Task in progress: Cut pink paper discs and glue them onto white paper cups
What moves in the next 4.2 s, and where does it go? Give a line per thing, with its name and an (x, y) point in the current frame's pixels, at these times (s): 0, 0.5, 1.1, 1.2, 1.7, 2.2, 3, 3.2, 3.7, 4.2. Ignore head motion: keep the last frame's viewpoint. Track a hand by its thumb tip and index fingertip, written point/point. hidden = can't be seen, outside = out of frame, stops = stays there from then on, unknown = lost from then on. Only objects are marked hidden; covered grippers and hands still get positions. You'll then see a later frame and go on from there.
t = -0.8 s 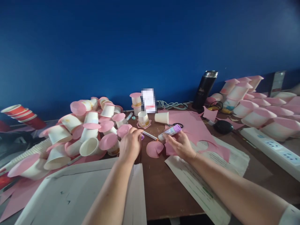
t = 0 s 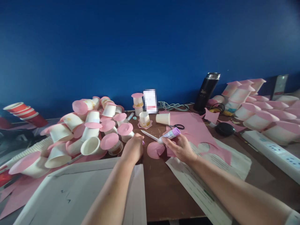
purple and white glue stick: (169, 135) (169, 135) (167, 136) (167, 135) (165, 135) (168, 134) (169, 138) (169, 139) (156, 135) (156, 135)
purple glue stick cap: (142, 142) (146, 143) (154, 141) (154, 141) (154, 141) (156, 141) (166, 145) (169, 146) (156, 139) (156, 139)
pink paper disc: (156, 149) (156, 149) (156, 149) (156, 149) (156, 149) (156, 149) (156, 149) (156, 149) (151, 151) (148, 151)
left hand: (140, 143)/(144, 140) (147, 144)/(148, 144) (157, 143)/(157, 139) (157, 143)/(157, 139) (157, 144)/(158, 141) (157, 143)/(158, 141) (148, 143)/(151, 141) (146, 143)/(150, 141) (145, 144)/(149, 144) (145, 138)/(149, 133)

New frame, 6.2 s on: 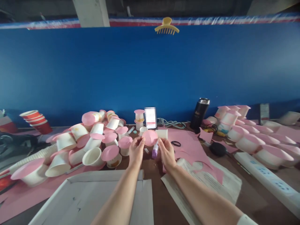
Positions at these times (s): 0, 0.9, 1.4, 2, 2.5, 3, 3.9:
left hand: (145, 137)/(144, 138) (149, 140)/(149, 143) (149, 140)/(149, 145) (150, 140)/(149, 146) (150, 140)/(149, 146) (150, 140)/(150, 147) (152, 142)/(150, 145)

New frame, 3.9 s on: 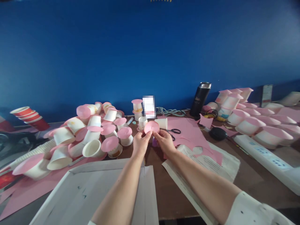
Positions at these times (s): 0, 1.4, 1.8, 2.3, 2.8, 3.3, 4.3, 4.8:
pink paper disc: (152, 128) (155, 131) (155, 130) (155, 130) (153, 129) (149, 126) (163, 139) (147, 125)
white paper cup: (162, 124) (162, 124) (162, 124) (162, 124) (162, 124) (162, 124) (169, 117) (162, 119)
left hand: (151, 131)/(150, 134) (156, 135)/(153, 134) stops
right hand: (153, 130)/(156, 137) (157, 127)/(158, 131) (154, 131)/(154, 134) (153, 130)/(155, 133) (153, 130)/(154, 134) (158, 127)/(158, 127) (169, 124)/(172, 117) (169, 121)/(171, 118)

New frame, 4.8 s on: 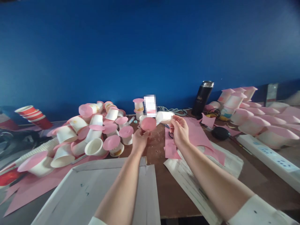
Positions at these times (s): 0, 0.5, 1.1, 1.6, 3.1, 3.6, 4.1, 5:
purple and white glue stick: (157, 139) (157, 139) (157, 139) (157, 139) (146, 124) (157, 117) (167, 115) (168, 114)
purple glue stick cap: (156, 142) (156, 142) (156, 142) (156, 142) (148, 128) (157, 123) (154, 128) (144, 124)
pink paper disc: (148, 124) (139, 123) (144, 122) (144, 121) (138, 130) (140, 130) stops
white paper cup: (164, 117) (151, 141) (153, 143) stops
left hand: (148, 130)/(148, 131) (144, 127)/(145, 128) (144, 127)/(142, 130) (142, 127)/(141, 127) (141, 133)/(143, 133) (141, 128)/(143, 133) (155, 131)/(153, 125) (140, 123)/(143, 126)
right hand: (171, 120)/(173, 117) (154, 137)/(157, 138) (162, 122)/(162, 126) (162, 124)/(162, 126) (151, 121)/(153, 123) (167, 116)/(168, 123) (165, 122)/(165, 127) (169, 118)/(169, 123)

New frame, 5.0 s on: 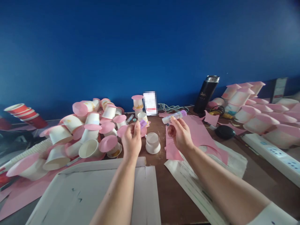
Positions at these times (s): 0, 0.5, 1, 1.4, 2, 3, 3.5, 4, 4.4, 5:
purple and white glue stick: (174, 117) (168, 122) (168, 121) (164, 124) (161, 124) stops
purple glue stick cap: (143, 124) (143, 134) hidden hidden hidden hidden hidden hidden hidden hidden
left hand: (139, 123)/(142, 125) (142, 135)/(140, 135) (152, 131)/(149, 127) (158, 143)/(154, 139) (157, 143)/(154, 136) (159, 144)/(155, 136) (157, 143)/(152, 130) (159, 144)/(151, 130) (159, 143)/(151, 135) (160, 144)/(151, 136)
right hand: (171, 117)/(171, 122) (164, 123)/(165, 126) (164, 123)/(166, 126) (160, 129)/(162, 129) (158, 131)/(160, 129) (159, 129)/(160, 127) (159, 128)/(158, 127) unknown

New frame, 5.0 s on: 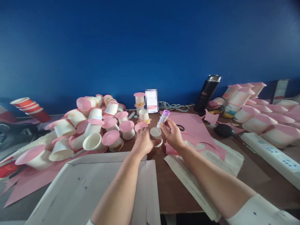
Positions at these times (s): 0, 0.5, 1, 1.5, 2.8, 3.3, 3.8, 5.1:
purple and white glue stick: (163, 119) (164, 119) (164, 119) (165, 118) (167, 117) (170, 119) (165, 119) (165, 120)
right hand: (161, 124)/(160, 122) (162, 124)/(160, 123) (162, 124)/(161, 123) (163, 123)/(161, 123) (165, 120)/(164, 121) (167, 118)/(164, 120) (162, 122)/(162, 116) (162, 122)/(161, 118)

